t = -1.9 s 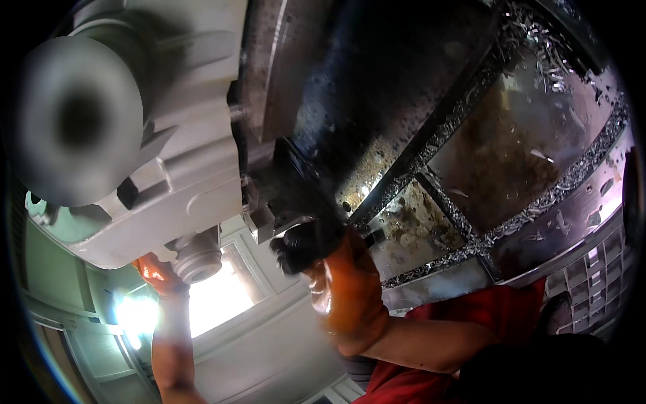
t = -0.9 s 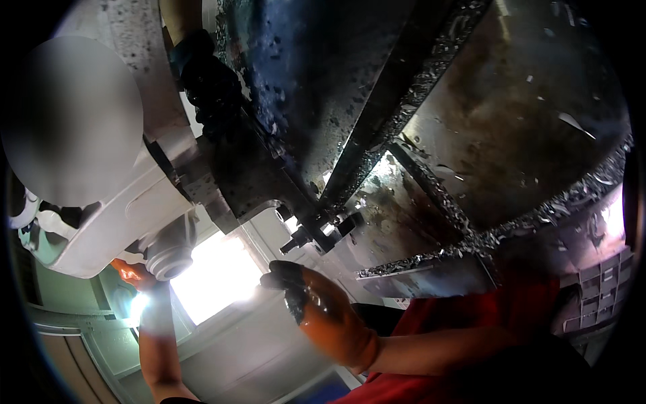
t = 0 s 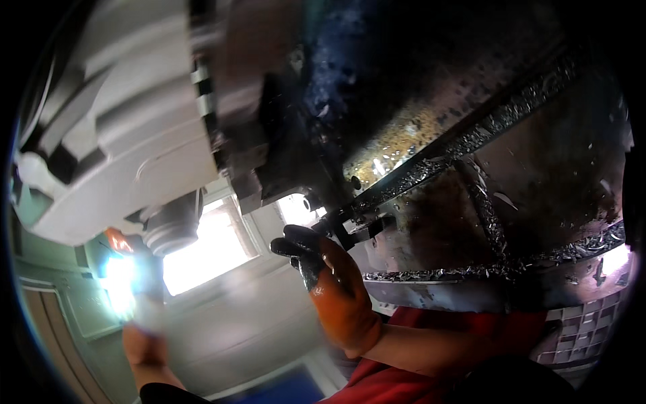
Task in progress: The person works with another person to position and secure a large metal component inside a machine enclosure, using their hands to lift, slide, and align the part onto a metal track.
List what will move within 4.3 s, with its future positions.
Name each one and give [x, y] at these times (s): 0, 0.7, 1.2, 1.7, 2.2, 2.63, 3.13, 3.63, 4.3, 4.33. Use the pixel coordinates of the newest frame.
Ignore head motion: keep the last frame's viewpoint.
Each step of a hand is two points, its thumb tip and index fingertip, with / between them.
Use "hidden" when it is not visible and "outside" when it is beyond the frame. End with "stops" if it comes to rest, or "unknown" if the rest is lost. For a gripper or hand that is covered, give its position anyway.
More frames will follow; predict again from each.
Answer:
large silver cast metal housing: [116, 136] [166, 152] [184, 155] [195, 81] [161, 103] [176, 137] [171, 172] [169, 206] [169, 97] [162, 101]
left hand: [138, 212]/[119, 197] [150, 189]/[110, 187] [121, 204]/[101, 182] [119, 183]/[110, 167] [118, 185]/[113, 161] [106, 191]/[97, 175] unknown
right hand: [298, 268]/[295, 252] [324, 280]/[312, 248] [368, 251]/[339, 234] [277, 73]/[281, 77] [268, 34]/[266, 46] [317, 94]/[305, 113] [310, 195]/[304, 207] [284, 186]/[290, 200] [306, 184]/[294, 204] [304, 186]/[291, 203]

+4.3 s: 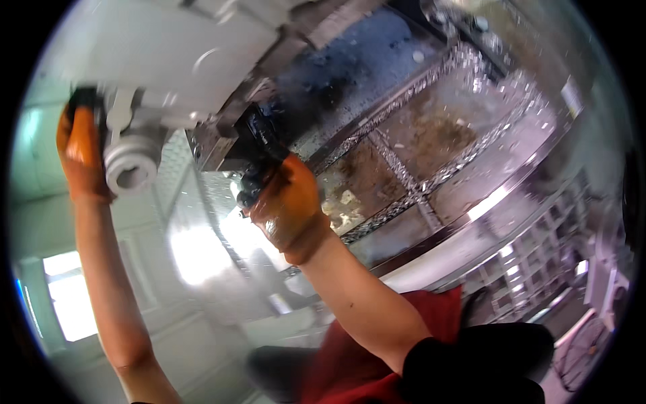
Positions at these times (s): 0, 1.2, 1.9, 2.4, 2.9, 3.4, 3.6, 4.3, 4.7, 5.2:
large silver cast metal housing: [172, 56] [83, 74] [65, 89] [63, 109] [58, 91] [74, 150] [65, 88] [85, 59] [69, 57] [189, 27]
left hand: [84, 100]/[92, 90] [82, 148]/[65, 111] [47, 149]/[59, 124] [36, 154]/[57, 132] [34, 156]/[59, 135] [34, 157]/[49, 141] [51, 173]/[55, 135] [115, 132]/[105, 113] [73, 136]/[72, 119] [109, 118]/[104, 107]
right hand: [275, 142]/[265, 151] [254, 178]/[240, 163] [243, 195]/[241, 171] [258, 194]/[247, 174] [256, 199]/[237, 182] [251, 219]/[234, 194] [254, 220]/[236, 193] [243, 238]/[230, 206] [236, 256]/[221, 220] [227, 262]/[217, 229]

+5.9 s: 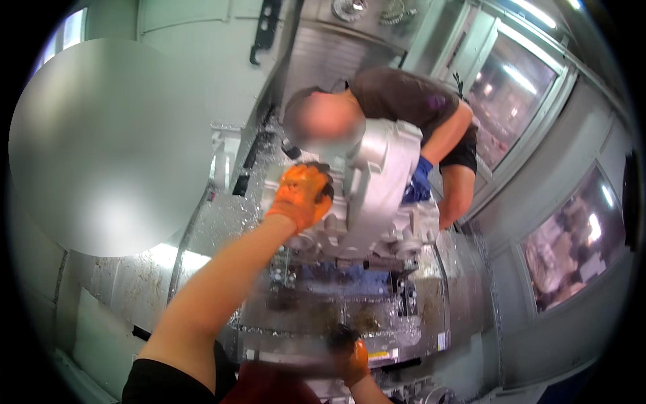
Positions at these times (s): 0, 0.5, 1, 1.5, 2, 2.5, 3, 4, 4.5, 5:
left hand: [323, 193]/[322, 186] [316, 189]/[315, 180] [318, 185]/[316, 176] [316, 186]/[315, 179] [312, 188]/[314, 175] [315, 188]/[317, 175] [325, 194]/[328, 183] [318, 192]/[323, 182] stops
right hand: [354, 335]/[345, 326] [363, 326]/[347, 315] [364, 326]/[347, 323] [364, 328]/[346, 323] [359, 327]/[344, 325] [334, 255]/[344, 225] [518, 362]/[503, 343] [400, 378]/[391, 358] [336, 364]/[327, 328] [448, 277]/[446, 256]

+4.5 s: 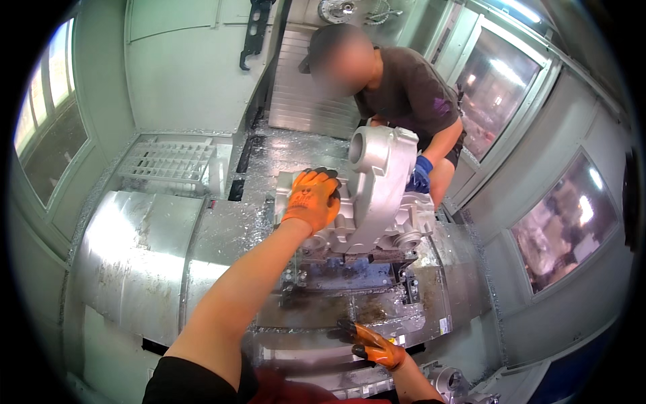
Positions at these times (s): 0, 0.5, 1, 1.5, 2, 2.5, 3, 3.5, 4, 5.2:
left hand: [333, 198]/[335, 187] [330, 200]/[332, 189] [339, 196]/[341, 186] [331, 195]/[333, 187] [330, 195]/[331, 185] [331, 195]/[332, 188] [324, 195]/[326, 185] [327, 195]/[328, 185] [336, 198]/[334, 189] [322, 188]/[327, 178]
right hand: [360, 351]/[347, 320] [455, 263]/[452, 246] [368, 351]/[361, 335] [341, 350]/[343, 341] [345, 357]/[345, 349] [342, 358]/[340, 352] [345, 340]/[335, 336] [341, 258]/[334, 247] [370, 325]/[365, 330] [375, 327]/[364, 325]

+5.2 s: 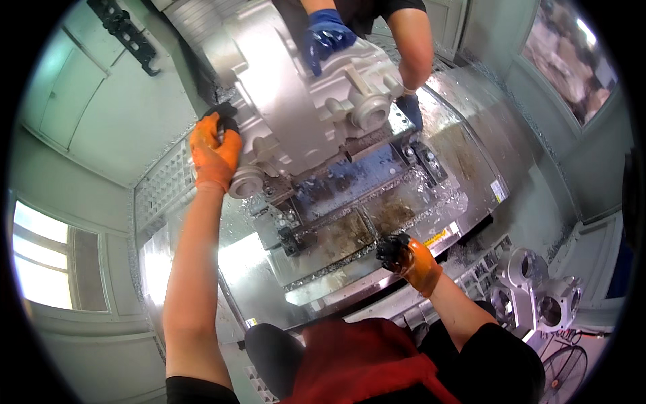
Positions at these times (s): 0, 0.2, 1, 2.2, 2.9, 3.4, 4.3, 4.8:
large silver cast metal housing: [293, 101] [294, 92] [300, 93] [281, 116] [221, 79] [251, 73] [234, 59] [232, 76]
left hand: [231, 127]/[230, 114] [236, 133]/[228, 121] [243, 127]/[234, 113] [218, 130]/[213, 113] [157, 122]/[154, 109] [211, 156]/[209, 131] [201, 149]/[202, 123] [194, 159]/[191, 132]
right hand: [403, 237]/[390, 238] [406, 237]/[397, 241] [406, 236]/[394, 239] [283, 252]/[271, 248] [311, 268]/[292, 271] [314, 278]/[299, 274] [323, 273]/[309, 274] [313, 293]/[298, 266]

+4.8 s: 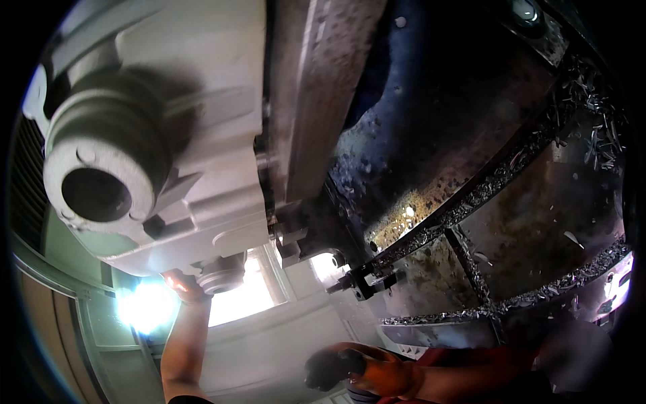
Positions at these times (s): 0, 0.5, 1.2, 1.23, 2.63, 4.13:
large silver cast metal housing: [161, 157] [176, 157] [144, 159] [144, 160] [142, 160] [152, 150]
right hand: [347, 380]/[326, 351] [345, 371]/[326, 351] [348, 349]/[319, 357] [347, 349]/[319, 356] [344, 368]/[314, 373] [344, 366]/[313, 371]

